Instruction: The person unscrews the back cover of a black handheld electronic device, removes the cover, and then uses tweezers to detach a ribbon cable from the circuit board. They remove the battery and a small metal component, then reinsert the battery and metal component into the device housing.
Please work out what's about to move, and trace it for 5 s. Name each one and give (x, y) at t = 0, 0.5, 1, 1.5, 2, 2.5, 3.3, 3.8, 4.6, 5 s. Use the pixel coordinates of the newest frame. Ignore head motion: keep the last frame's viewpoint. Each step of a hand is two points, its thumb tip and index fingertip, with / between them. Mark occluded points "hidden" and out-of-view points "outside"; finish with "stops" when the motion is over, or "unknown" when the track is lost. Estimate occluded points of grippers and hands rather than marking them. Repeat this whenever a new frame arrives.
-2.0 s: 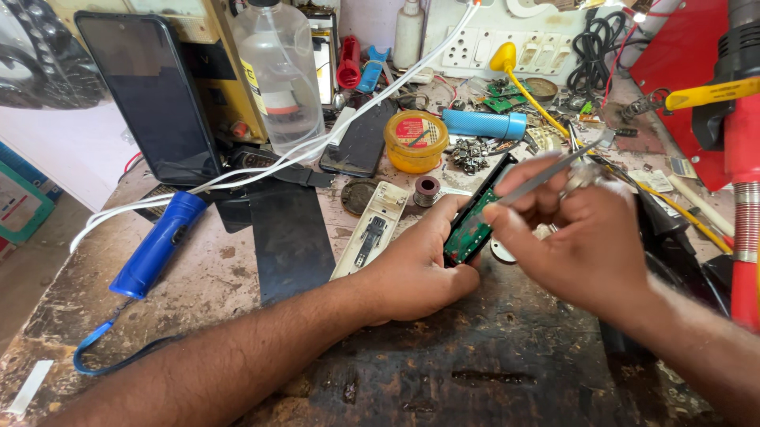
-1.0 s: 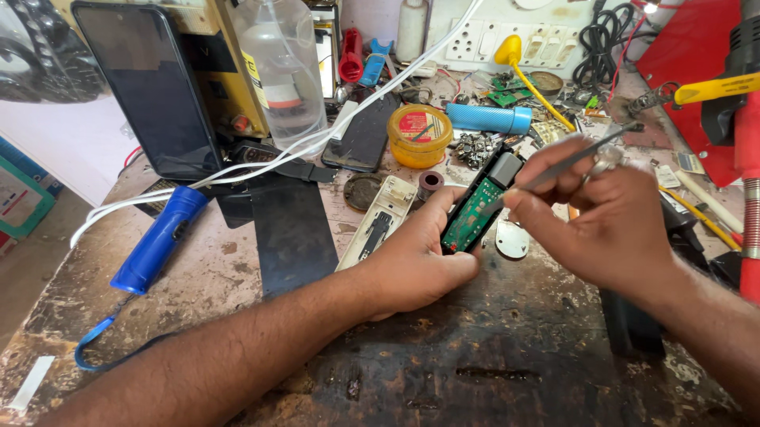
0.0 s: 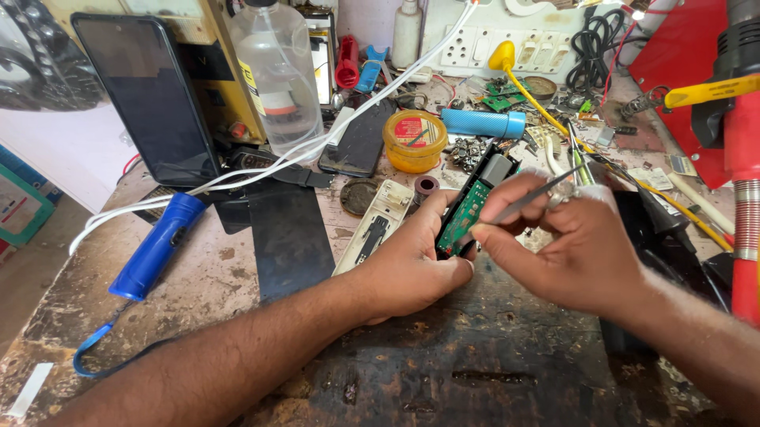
black plastic device housing: (473, 202) (433, 161) (419, 147) (444, 136) (436, 134) (420, 131) (424, 130) (428, 144) (463, 178) (483, 193)
circuit board with yellow battery and motor: (473, 208) (434, 157) (422, 146) (445, 143) (436, 144) (423, 135) (425, 136) (429, 151) (477, 177) (493, 205)
white and orange toothbrush: (555, 166) (555, 166) (571, 211) (573, 210) (525, 168) (489, 210) (478, 214) (545, 142) hidden hidden
left hand: (473, 267)/(483, 208) (427, 177)/(436, 155) (383, 143)/(428, 145) (372, 138)/(446, 117) (350, 135)/(444, 115) (338, 121)/(441, 119) (343, 122)/(439, 130) (353, 124)/(443, 143) (460, 208)/(472, 150) (484, 243)/(498, 169)
right hand: (489, 236)/(495, 228) (523, 250)/(511, 233) (560, 185)/(577, 171) (564, 200)/(578, 194) (549, 175)/(532, 142) (505, 218)/(480, 202) (502, 218)/(485, 209) (545, 156)/(534, 146) (546, 164)/(552, 119) (516, 199)/(521, 156)

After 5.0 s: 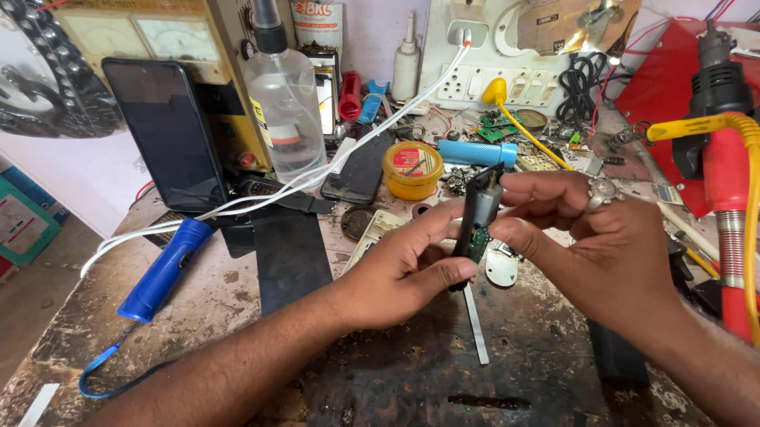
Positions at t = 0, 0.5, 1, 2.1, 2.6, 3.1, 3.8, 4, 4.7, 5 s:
black plastic device housing: (473, 223) (473, 231) (466, 219) (416, 185) (405, 166) (424, 169) (449, 179) (444, 181) (430, 173) (411, 186)
circuit board with yellow battery and motor: (482, 235) (503, 219) (492, 222) (504, 197) (500, 193) (509, 201) (507, 214) (502, 219) (501, 215) (489, 218)
left hand: (474, 271)/(486, 201) (473, 276)/(474, 202) (467, 271)/(466, 199) (430, 215)/(421, 155) (425, 199)/(415, 145) (429, 206)/(416, 128) (442, 217)/(436, 135) (440, 212)/(431, 134) (429, 217)/(423, 133) (417, 216)/(409, 141)
right hand: (503, 229)/(507, 189) (506, 244)/(515, 218) (515, 228)/(527, 204) (560, 163)/(553, 148) (537, 181)/(534, 137) (544, 185)/(532, 129) (537, 206)/(529, 124) (535, 208)/(522, 128) (532, 209)/(523, 135) (521, 212)/(508, 171)

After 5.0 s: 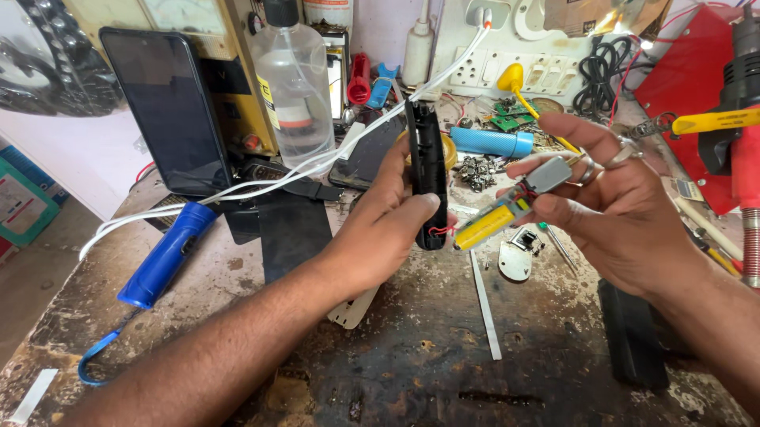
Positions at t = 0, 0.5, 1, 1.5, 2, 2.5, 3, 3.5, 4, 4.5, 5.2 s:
black plastic device housing: (427, 174) (461, 234) (466, 249) (465, 244) (467, 260) (467, 257) (455, 252) (454, 248) (452, 239) (454, 240) (465, 270)
circuit board with yellow battery and motor: (508, 210) (490, 247) (490, 244) (478, 236) (487, 243) (484, 245) (493, 247) (498, 231) (495, 228) (496, 227) (502, 244)
left hand: (433, 206)/(426, 127) (458, 229)/(451, 167) (489, 266)/(494, 210) (470, 247)/(471, 194) (463, 261)/(491, 201) (473, 261)/(482, 181) (472, 241)/(477, 179) (482, 291)/(477, 170) (478, 279)/(480, 179) (481, 282)/(478, 179) (491, 300)/(478, 180)
right hand: (543, 205)/(531, 161) (522, 244)/(511, 227) (518, 226)/(516, 164) (513, 223)/(513, 157) (531, 203)/(528, 171) (523, 207)/(504, 180) (520, 223)/(504, 167) (532, 209)/(551, 234) (530, 210)/(518, 152) (532, 209)/(523, 190) (523, 215)/(508, 157)

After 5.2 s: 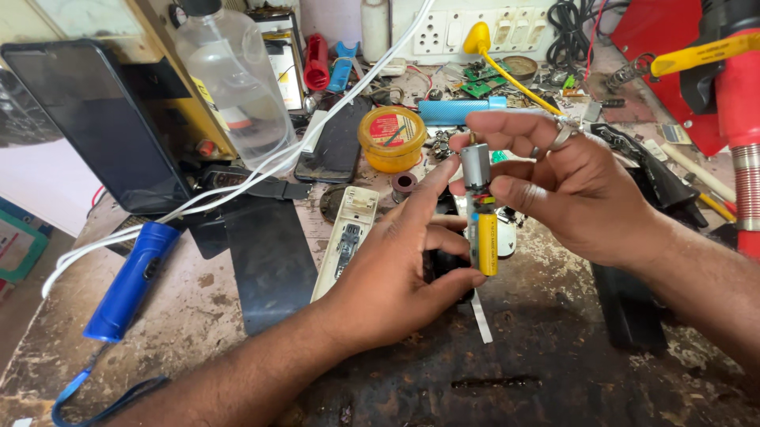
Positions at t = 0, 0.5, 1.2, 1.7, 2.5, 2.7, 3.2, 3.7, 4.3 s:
black plastic device housing: (444, 255) (447, 250) (448, 259) (450, 259) (443, 254) (441, 255) (443, 255) (439, 249) (446, 234)
left hand: (476, 282)/(447, 157) (476, 282)/(447, 155) (480, 289)/(428, 147) (484, 287)/(420, 147) (475, 282)/(423, 149) (474, 282)/(426, 148) (475, 286)/(427, 149) (486, 284)/(427, 152) (484, 288)/(429, 157)
right hand: (499, 187)/(476, 127) (496, 188)/(474, 139) (488, 192)/(465, 142) (483, 193)/(463, 148) (489, 190)/(469, 136) (488, 191)/(468, 139) (488, 188)/(468, 134) (482, 196)/(465, 147) (490, 186)/(478, 119)

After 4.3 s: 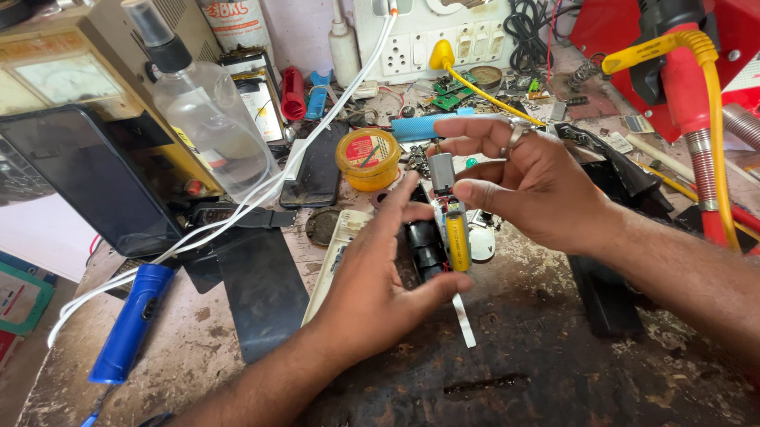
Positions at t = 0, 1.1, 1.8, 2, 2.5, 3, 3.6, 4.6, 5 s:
black plastic device housing: (425, 243) (432, 250) (423, 238) (424, 236) (434, 238) (434, 236) (420, 175) (423, 174) (428, 174)
circuit board with yellow battery and motor: (452, 223) (481, 265) (465, 294) (465, 294) (465, 294) (461, 289) (463, 230) (475, 225) (475, 229)
cream plastic device cover: (336, 263) (309, 288) (298, 278) stops
left hand: (465, 290)/(402, 173) (413, 270)/(381, 177) (403, 259)/(376, 179) (406, 257)/(377, 180) (412, 256)/(391, 187) (417, 260)/(389, 182) (401, 211)/(407, 157) (381, 192)/(415, 161) (382, 194)/(414, 161)
right hand: (461, 194)/(444, 133) (507, 250)/(466, 228) (478, 230)/(470, 216) (476, 221)/(499, 211) (497, 208)/(489, 185) (488, 311)/(474, 265) (491, 235)/(478, 196) (505, 230)/(486, 188) (506, 232)/(486, 191)

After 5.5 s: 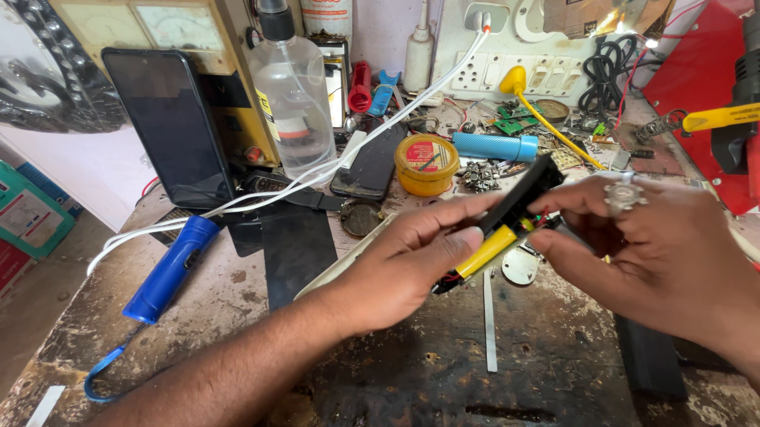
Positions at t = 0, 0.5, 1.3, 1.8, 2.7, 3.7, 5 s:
black plastic device housing: (505, 216) (497, 231) (486, 213) (490, 231) (485, 235) (444, 235) (457, 242)
circuit board with yellow battery and motor: (505, 237) (505, 249) (513, 227) (510, 238) (486, 253) (486, 306) (488, 303)
left hand: (478, 238)/(506, 204) (490, 280)/(507, 216) (464, 271)/(488, 169) (485, 281)/(515, 225) (471, 231)/(500, 229) (453, 258)/(442, 159) (454, 326)/(442, 302)
right hand: (537, 246)/(542, 210) (543, 265)/(559, 237) (589, 222)/(572, 204) (572, 217)/(566, 202) (538, 249)/(529, 225) (559, 316)/(537, 292) (497, 320)/(491, 297)

